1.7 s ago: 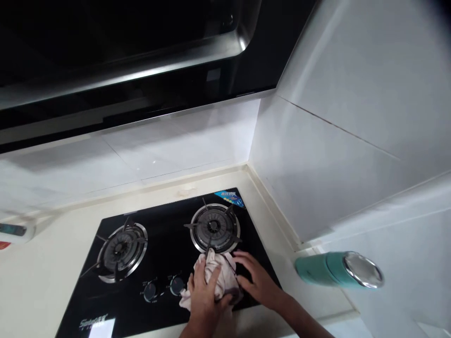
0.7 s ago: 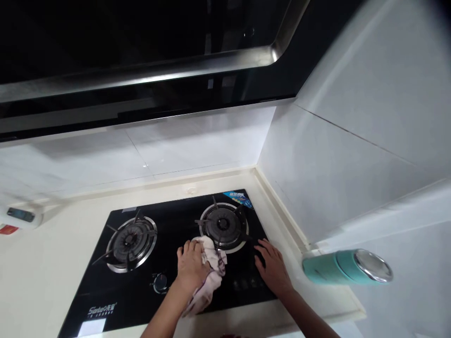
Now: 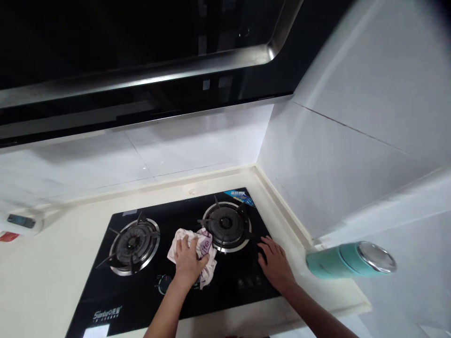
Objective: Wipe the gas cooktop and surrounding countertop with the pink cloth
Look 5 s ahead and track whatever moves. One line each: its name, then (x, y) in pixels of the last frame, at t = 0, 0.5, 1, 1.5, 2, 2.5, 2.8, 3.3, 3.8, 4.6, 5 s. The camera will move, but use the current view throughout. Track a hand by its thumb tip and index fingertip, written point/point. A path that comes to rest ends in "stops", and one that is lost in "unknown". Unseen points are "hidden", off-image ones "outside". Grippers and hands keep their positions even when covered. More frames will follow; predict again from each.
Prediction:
pink cloth with purple band: (194, 253) (179, 225) (192, 253) (214, 265) (238, 280) (251, 268) (230, 287) (247, 277) (254, 269) (270, 252) (253, 299)
left hand: (204, 256)/(197, 240) (182, 217)/(177, 210) (205, 258)/(200, 242) (224, 272)/(221, 251) (242, 303)/(238, 266) (252, 290)/(250, 257) (229, 307)/(223, 277) (254, 296)/(249, 263) (249, 299)/(242, 261) (230, 293)/(226, 274) (224, 289)/(224, 274)
right hand: (261, 254)/(257, 246) (260, 254)/(257, 245) (261, 254)/(256, 245) (261, 253)/(257, 244) (262, 253)/(257, 245) (265, 252)/(259, 244) (264, 252)/(259, 247) (264, 252)/(258, 246) (247, 265)/(245, 252) (262, 254)/(262, 245) (250, 331)/(245, 302)

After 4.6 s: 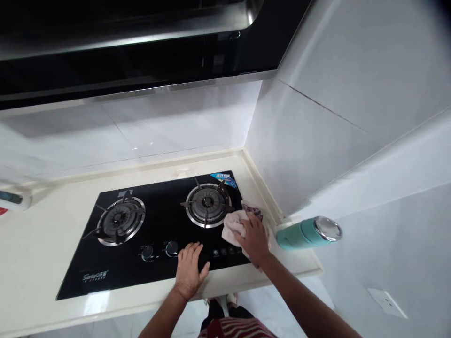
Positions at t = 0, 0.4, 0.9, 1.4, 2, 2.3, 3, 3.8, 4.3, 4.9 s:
pink cloth with purple band: (244, 228) (224, 265) (304, 284) (269, 274) (247, 263) (199, 284) (216, 331) (104, 329) outside (126, 288)
left hand: (205, 261)/(202, 246) (199, 258)/(201, 246) (202, 256)/(202, 246) (202, 258)/(203, 248) outside/(135, 330) outside outside outside outside/(67, 337) (144, 296)/(136, 272)
right hand: (237, 230)/(238, 222) (218, 289)/(217, 268) (305, 294)/(300, 281) (264, 281)/(260, 271) (247, 256)/(246, 244) (186, 291)/(188, 281) (221, 331)/(215, 318) outside outside (157, 293)/(154, 294)

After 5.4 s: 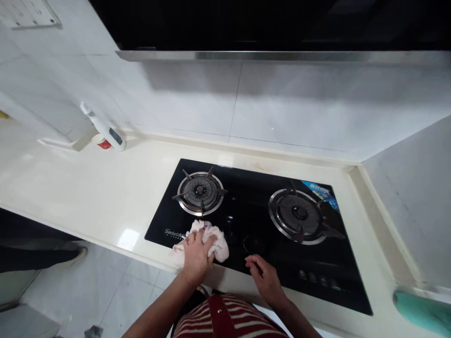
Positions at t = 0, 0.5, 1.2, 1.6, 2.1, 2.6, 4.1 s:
pink cloth with purple band: (203, 244) (218, 220) (240, 200) (238, 208) (223, 221) (192, 236) (122, 234)
left hand: (211, 253)/(215, 237) (219, 224)/(224, 211) (254, 207)/(255, 195) (250, 216)/(252, 204) (228, 227)/(231, 214) (196, 242)/(197, 227) (126, 235)/(124, 227)
right hand: (249, 263)/(245, 263) (276, 262)/(270, 260) (274, 262)/(268, 259) (275, 262)/(269, 260) (275, 263)/(271, 261) (274, 265)/(272, 262) (236, 278)/(235, 275)

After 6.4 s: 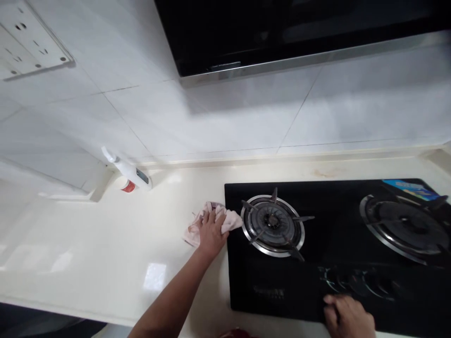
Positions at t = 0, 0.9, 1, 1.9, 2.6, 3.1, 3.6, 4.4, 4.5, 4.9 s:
pink cloth with purple band: (212, 223) (201, 249) (205, 227) (204, 262) outside (202, 303) (195, 277) (198, 214) (189, 211) (153, 267)
left hand: (225, 232)/(225, 214) (158, 281)/(162, 266) (159, 282)/(162, 266) (158, 279)/(157, 262) (159, 278)/(160, 263) (158, 278)/(160, 264) (152, 277)/(157, 265) (155, 281)/(158, 266) (155, 281)/(156, 266) (158, 292)/(155, 275)
right hand: (327, 302)/(324, 300) (212, 265)/(210, 250) (212, 243)/(211, 227) (205, 277)/(210, 269) outside (194, 327)/(200, 313) (220, 285)/(221, 270) (189, 222)/(194, 209) (178, 222)/(183, 209) (163, 274)/(158, 268)

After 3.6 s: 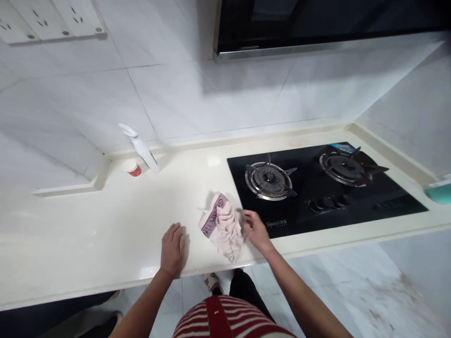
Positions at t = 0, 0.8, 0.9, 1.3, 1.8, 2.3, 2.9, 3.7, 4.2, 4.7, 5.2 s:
pink cloth with purple band: (223, 225) (210, 184) (201, 183) (182, 228) (203, 221) (180, 206) (144, 273) (243, 264) (237, 215) (244, 208) (262, 260)
left hand: (182, 238)/(184, 228) (185, 241)/(185, 229) (185, 241)/(184, 228) (192, 245)/(189, 229) (225, 228)/(218, 209) (196, 208)/(190, 196) (160, 264)/(151, 254) (269, 280)/(264, 261) (237, 208)/(224, 200) (258, 209)/(250, 195) (261, 263)/(260, 243)
right hand: (245, 223)/(243, 215) (203, 192)/(204, 181) (192, 194)/(194, 183) (193, 232)/(186, 229) (231, 203)/(228, 194) (233, 203)/(230, 195) (234, 202)/(230, 195) (236, 219)/(229, 214) (287, 226)/(279, 223) (286, 223)/(279, 215) (297, 222)/(286, 218)

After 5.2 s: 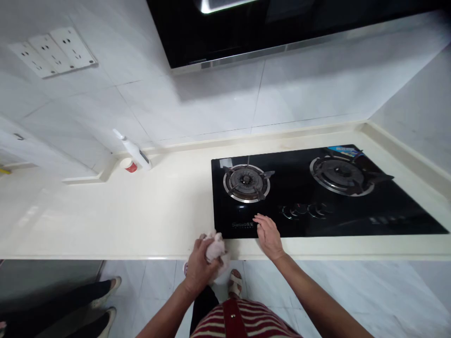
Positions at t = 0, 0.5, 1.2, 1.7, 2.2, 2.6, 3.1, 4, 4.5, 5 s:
pink cloth with purple band: (212, 255) (250, 224) (140, 247) (162, 260) (180, 265) (183, 254) (249, 241) (267, 220) (276, 194) (273, 195)
left hand: (212, 258)/(214, 240) (268, 240)/(266, 219) (137, 251)/(127, 248) (164, 258)/(150, 262) (182, 273)/(171, 263) (193, 263)/(188, 248) (242, 247)/(243, 232) (209, 223)/(208, 216) stops
right hand: (259, 226)/(250, 221) (281, 230)/(276, 225) (278, 233)/(277, 229) unknown

